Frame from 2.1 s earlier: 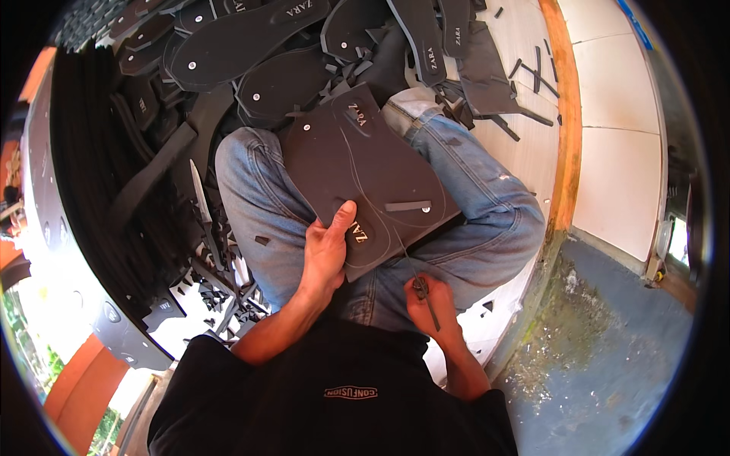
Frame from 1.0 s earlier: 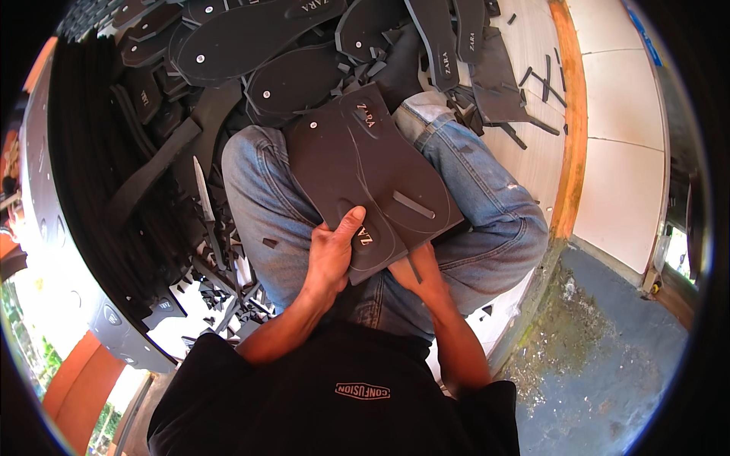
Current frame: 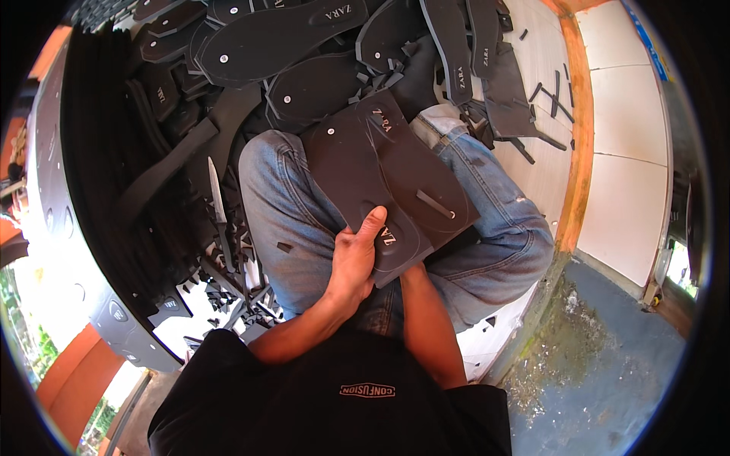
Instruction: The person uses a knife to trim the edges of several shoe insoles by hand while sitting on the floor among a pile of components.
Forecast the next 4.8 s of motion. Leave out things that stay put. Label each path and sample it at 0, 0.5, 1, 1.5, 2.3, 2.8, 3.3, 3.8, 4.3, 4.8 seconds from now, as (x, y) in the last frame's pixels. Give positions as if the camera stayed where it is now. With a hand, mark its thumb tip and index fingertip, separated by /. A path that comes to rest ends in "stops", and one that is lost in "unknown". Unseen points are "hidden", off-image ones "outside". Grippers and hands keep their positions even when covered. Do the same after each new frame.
worn steel trimming knife: hidden hidden (356, 131) (433, 213) (428, 207) (507, 219) (478, 258) (441, 249) (434, 259) (423, 278)
black ZARA insole: (356, 196) (351, 198) (353, 260) (353, 281) (379, 300) (376, 184) (392, 199) (378, 213) (356, 247) (363, 302)
black ZARA insole: (415, 173) (408, 173) (475, 183) stops
left hand: (381, 207)/(384, 212) (371, 210)/(378, 217) (344, 321)/(347, 306) (347, 203)/(350, 203) (409, 245)/(400, 242) (438, 222)/(438, 221) (431, 237)/(430, 245) (408, 263)/(408, 260) (320, 184)/(337, 183) (388, 242)/(391, 242)
right hand: (375, 205)/(384, 191) (378, 178)/(384, 171) (355, 162)/(361, 159) (389, 248)/(390, 263) (412, 218)/(422, 218) (460, 227)/(455, 235) (464, 256)/(467, 274) (433, 259)/(440, 261) (401, 291)/(408, 299) (413, 277)/(422, 287)

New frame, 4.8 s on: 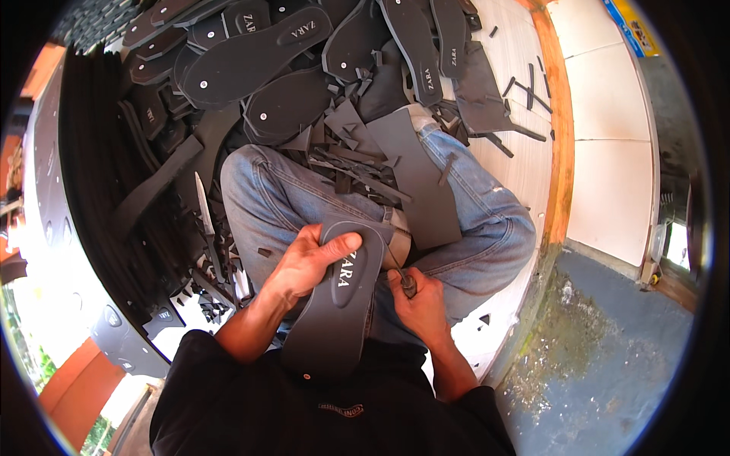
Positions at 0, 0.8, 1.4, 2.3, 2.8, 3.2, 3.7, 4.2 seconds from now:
worn steel trimming knife: (403, 276) (505, 216) (438, 245) (434, 293) (439, 232) (522, 143) (482, 194) (457, 200)
black ZARA insole: (340, 299) (373, 196) (379, 183) (368, 224) (347, 227) (444, 38) (485, 10) (485, 10)
black ZARA insole: (415, 177) (415, 177) (415, 177) (415, 177) (415, 177) (415, 177) (427, 171) (386, 258)
left hand: (357, 238)/(363, 239) (414, 230)/(417, 225) (409, 184)/(412, 202) (390, 251)/(392, 264) (379, 266)/(382, 258) (373, 222)/(377, 215) (422, 197)/(407, 181) (334, 222)/(347, 205)
right hand: (392, 275)/(403, 285) (443, 224)/(443, 226) (429, 250)/(436, 268) (423, 295)/(427, 307) (415, 258)/(412, 277) (499, 129)/(469, 153) (456, 210)/(450, 218) (409, 226)/(403, 222)

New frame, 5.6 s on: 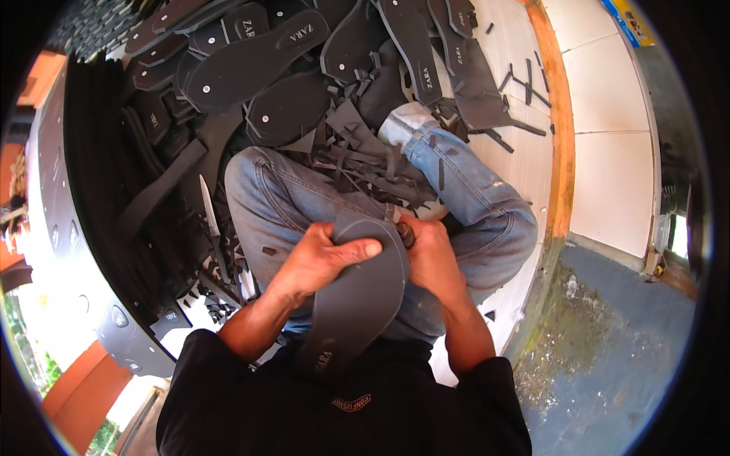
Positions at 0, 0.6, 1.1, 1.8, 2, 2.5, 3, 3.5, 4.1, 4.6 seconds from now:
worn steel trimming knife: (403, 229) (497, 206) (442, 238) (449, 197) (460, 242) (424, 244) (458, 257) (402, 268) (414, 214) (472, 228)
black ZARA insole: (356, 296) (359, 202) (370, 173) (364, 230) (373, 223) (357, 242) (346, 240) (327, 288) (349, 298) (370, 180)
left hand: (373, 242)/(374, 242) (406, 234)/(411, 217) (396, 182)/(409, 192) (388, 250)/(391, 251) (394, 253)/(397, 255) (374, 275)/(378, 274) (317, 225)/(331, 219) (340, 214)/(338, 208) (383, 241)/(386, 239) (411, 223)/(412, 231)
right hand: (389, 241)/(397, 235) (445, 200)/(443, 219) (431, 232)/(438, 255) (441, 191)/(443, 206) (444, 243)/(448, 260) (415, 252)/(427, 257) (414, 281)/(425, 292) (389, 267)/(405, 279) (397, 210)/(409, 217) (427, 238)/(424, 254)

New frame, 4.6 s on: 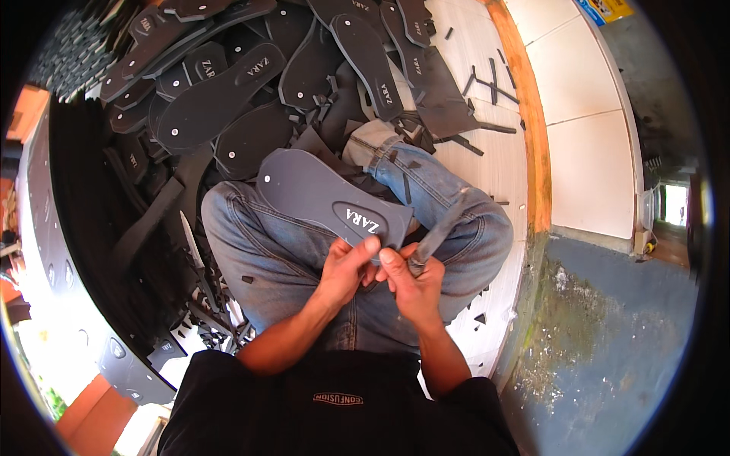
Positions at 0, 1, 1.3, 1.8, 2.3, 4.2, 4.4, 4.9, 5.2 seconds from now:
worn steel trimming knife: (436, 237) (421, 242) (449, 170) (426, 181) (394, 196) (388, 202) (356, 237) (323, 236) (321, 230)
shiny black-handled knife: (195, 251) (195, 251) (195, 251) (195, 251) (195, 251) (203, 251) (205, 259) (342, 213) (284, 256)
black ZARA insole: (333, 202) (314, 240) (339, 142) (390, 13) stops
large black printed insole sheet: (57, 271) (57, 271) (57, 271) (57, 271) (73, 260) (358, 133) stops
left hand: (374, 239)/(378, 247) (354, 284)/(359, 288) (321, 264)/(328, 272) (68, 352)/(65, 350) (96, 343)/(104, 342) (215, 284)/(199, 280) (219, 289)/(214, 284) (306, 275)/(305, 273) (277, 266)/(267, 248)
right hand: (390, 253)/(391, 268) (395, 269)/(393, 283) (404, 198)/(405, 208) (405, 188)/(402, 194) (378, 200)/(381, 206) (384, 242)/(383, 221) (360, 270)/(352, 260) (343, 261)/(346, 259) (351, 252)/(347, 264)

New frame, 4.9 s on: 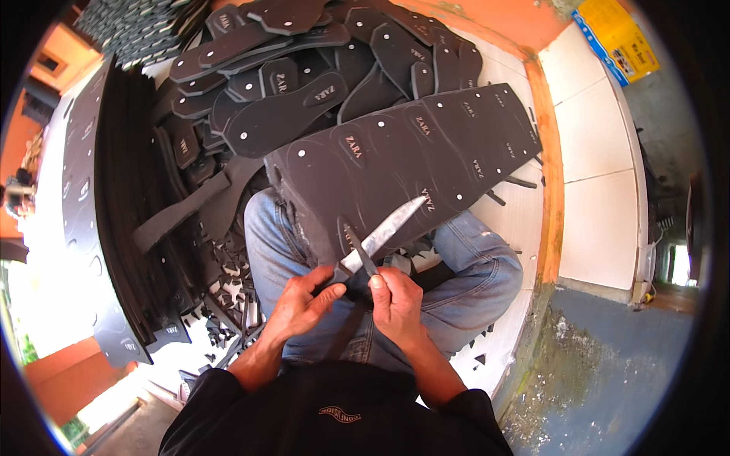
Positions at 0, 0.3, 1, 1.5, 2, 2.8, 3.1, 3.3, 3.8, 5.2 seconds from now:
worn steel trimming knife: (362, 253) (358, 249) (378, 250) (392, 242) (380, 239) (424, 263) (428, 260) (446, 265) (396, 295) (375, 319)
shiny black-handled knife: (379, 237) (320, 266) (312, 232) (323, 224) (319, 224) (231, 260) stops
large black printed insole sheet: (399, 165) (399, 165) (399, 165) (399, 165) (399, 165) (399, 165) (397, 173) (408, 175) (407, 173) (399, 180)
left hand: (339, 285)/(337, 285) (314, 273)/(308, 255) (294, 271)/(290, 264) (307, 261)/(302, 256) (298, 258)/(293, 252) (234, 275)/(231, 269) (320, 259)/(323, 252) (364, 257)/(369, 247) (344, 262)/(351, 278) (341, 266)/(347, 294)
right hand: (376, 278)/(378, 277) (382, 272)/(375, 283) (384, 269)/(380, 280) (396, 265)/(388, 275) (383, 256)/(379, 266) (417, 276)/(415, 262) (407, 286)/(414, 269) (417, 293)/(420, 280) (382, 322)/(384, 318) (370, 328)/(370, 324)

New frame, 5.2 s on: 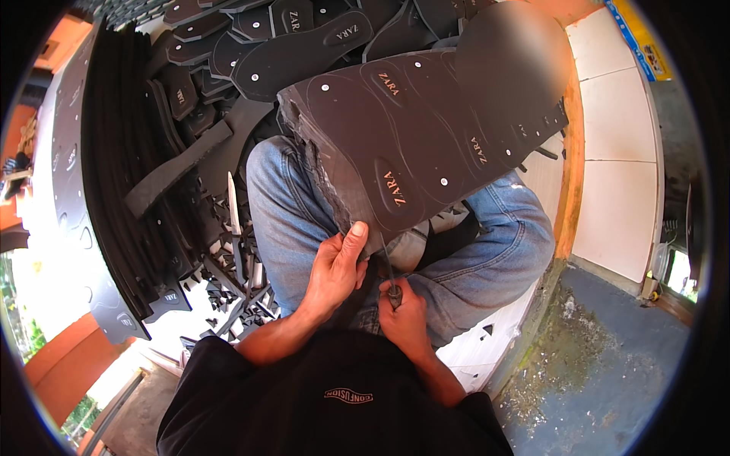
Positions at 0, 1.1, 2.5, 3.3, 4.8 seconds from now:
worn steel trimming knife: (391, 283) hidden hidden hidden (422, 316)
large black printed insole sheet: (424, 131) (425, 129) (438, 157) (439, 154) (431, 172)
rough dark foam edge strip: (326, 169) (324, 173) (335, 207) (333, 217) (222, 230)
left hand: (361, 223)/(366, 255) (362, 221)/(364, 254) (354, 211)/(358, 239) (350, 220)/(360, 242) (362, 230)/(372, 246)
right hand: (386, 293)/(386, 289) (361, 233)/(367, 222) (365, 221)/(369, 203) (334, 186)/(340, 176) (414, 322)/(410, 315)

